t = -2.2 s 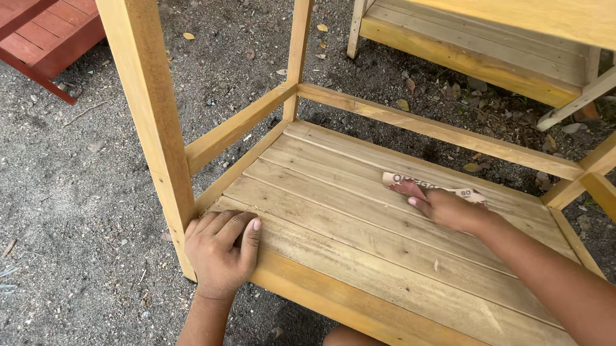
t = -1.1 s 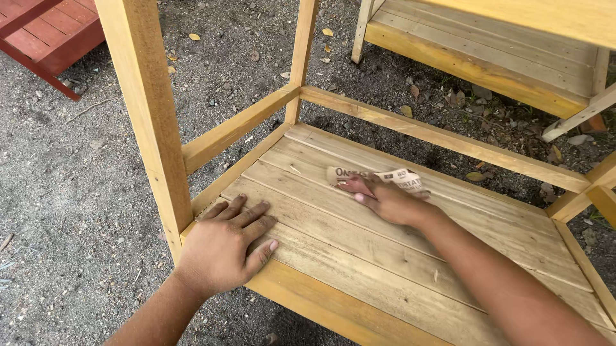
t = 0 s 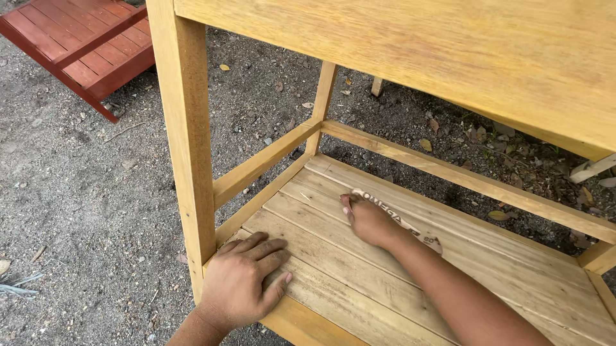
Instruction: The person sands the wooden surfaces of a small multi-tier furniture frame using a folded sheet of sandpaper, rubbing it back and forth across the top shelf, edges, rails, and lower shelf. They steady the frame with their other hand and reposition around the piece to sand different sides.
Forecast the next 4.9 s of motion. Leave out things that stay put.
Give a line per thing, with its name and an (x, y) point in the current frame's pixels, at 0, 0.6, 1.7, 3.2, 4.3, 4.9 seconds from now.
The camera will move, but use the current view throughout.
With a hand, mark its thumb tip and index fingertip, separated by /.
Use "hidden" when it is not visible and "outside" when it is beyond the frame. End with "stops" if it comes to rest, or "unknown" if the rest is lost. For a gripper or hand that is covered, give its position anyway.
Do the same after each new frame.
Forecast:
folded sheet of sandpaper: (395, 218) (358, 189) (353, 183) (351, 178) (442, 241) (450, 260)
right hand: (347, 207)/(347, 204) (321, 183)/(319, 179) (312, 178)/(312, 177) (310, 173)/(306, 168) (391, 236)/(381, 222) (397, 261)/(384, 249)

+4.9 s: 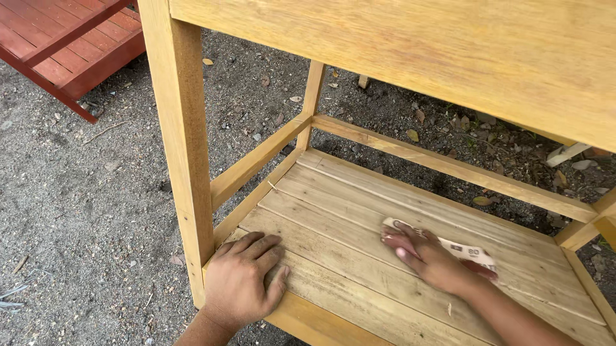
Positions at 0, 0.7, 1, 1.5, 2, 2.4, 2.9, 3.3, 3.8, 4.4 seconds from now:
folded sheet of sandpaper: (439, 246) (368, 210) (480, 261) (416, 231) (352, 204) (365, 216) (371, 228) (408, 257) (382, 244) (398, 252)
left hand: (284, 269)/(281, 251) (280, 265)/(277, 251) (283, 265)/(280, 251) (282, 268)/(279, 253) (280, 268)/(277, 252) (280, 264)/(276, 251) (279, 265)/(273, 249) (283, 268)/(282, 233) (283, 269)/(285, 233) (281, 266)/(274, 260)
right hand: (389, 250)/(376, 239) (340, 223)/(338, 211) (429, 262)/(415, 248) (372, 238)/(363, 221) (317, 214)/(312, 200) (335, 235)/(327, 221) (332, 249)/(319, 239) (369, 279)/(352, 263) (343, 266)/(326, 250) (355, 269)/(340, 254)

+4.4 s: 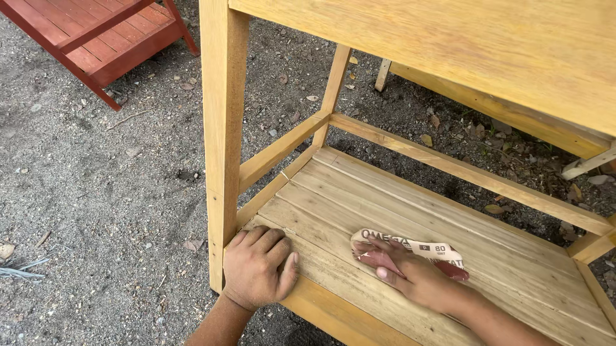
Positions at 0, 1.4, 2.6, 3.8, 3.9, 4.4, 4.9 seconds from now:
folded sheet of sandpaper: (409, 251) (427, 246) (330, 188) (332, 204) (358, 219) (319, 199) (335, 216)
left hand: (296, 254)/(288, 248) (290, 253)/(284, 248) (297, 256)/(288, 250) (288, 246)/(271, 210) (287, 243)/(270, 209) (279, 237)/(263, 205) (282, 241)/(269, 210)
right hand: (365, 264)/(350, 249) (387, 252)/(378, 237) (292, 191)/(287, 185) (292, 210)/(287, 200) (316, 226)/(309, 214) (278, 207)/(273, 196) (295, 228)/(287, 214)

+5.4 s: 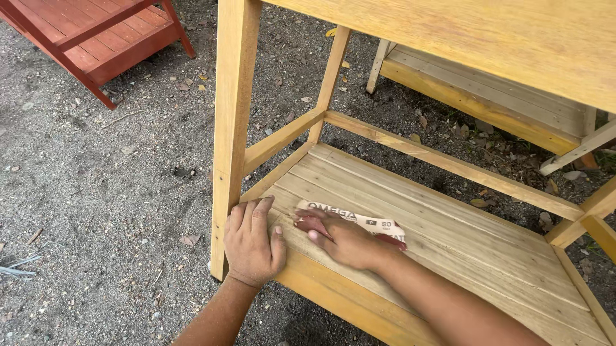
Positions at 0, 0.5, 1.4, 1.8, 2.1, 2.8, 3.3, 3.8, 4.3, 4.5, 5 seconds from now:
folded sheet of sandpaper: (351, 223) (373, 238) (345, 212) (401, 240) (336, 207) (431, 258) (408, 245) (423, 254) (347, 218) (326, 206) (413, 229)
right hand: (309, 236)/(298, 225) (327, 248)/(314, 238) (302, 214)/(295, 206) (368, 232)/(375, 244) (299, 198)/(297, 201) (390, 255)/(397, 268) (381, 249)/(384, 253) (391, 266)/(386, 256) (309, 229)/(301, 219) (296, 214)/(290, 203) (393, 225)/(407, 244)

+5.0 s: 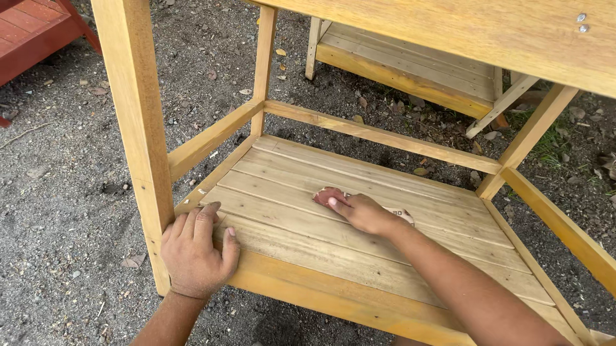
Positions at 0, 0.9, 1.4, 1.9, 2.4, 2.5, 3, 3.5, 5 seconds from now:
folded sheet of sandpaper: (362, 206) (389, 209) (278, 178) (281, 186) (316, 197) (284, 177) (275, 173) (317, 227) (261, 203)
left hand: (230, 228)/(216, 205) (232, 228)/(219, 204) (233, 227)/(222, 202) (236, 229)/(225, 206) (239, 232)/(225, 205) (239, 232)/(225, 206) (237, 231)/(219, 201) (171, 218)/(133, 213) (197, 189)/(159, 169)
right hand: (343, 204)/(359, 220) (364, 205)/(372, 223) (237, 179)/(260, 185) (251, 201)/(240, 192) (284, 205)/(281, 198) (251, 184)/(244, 179) (233, 177)/(228, 173) (281, 250)/(268, 230) (222, 226)/(215, 216)

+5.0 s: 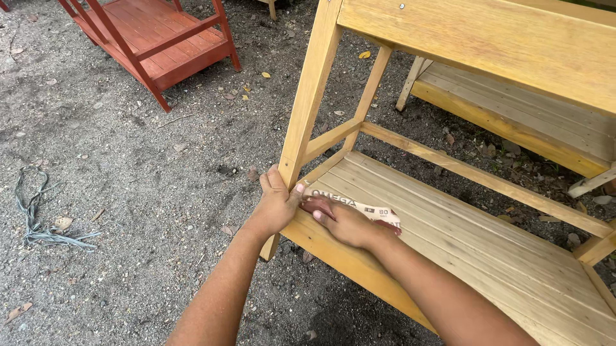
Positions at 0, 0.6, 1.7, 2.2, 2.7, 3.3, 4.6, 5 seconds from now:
folded sheet of sandpaper: (350, 209) (343, 203) (344, 216) (345, 212) (366, 235) (434, 281) (544, 320) (461, 271)
left hand: (301, 185)/(276, 163) (301, 182)/(280, 163) (298, 180)/(271, 159) (298, 178)/(270, 157) (302, 177)/(273, 161) (302, 181)/(270, 165) (299, 187)/(268, 164) (297, 194)/(261, 172)
right hand: (316, 219)/(309, 211) (305, 214)/(297, 202) (311, 235)/(307, 212) (309, 225)/(306, 205) (326, 258)/(313, 236) (384, 301)/(364, 266) (484, 308)/(478, 288) (420, 274)/(408, 254)

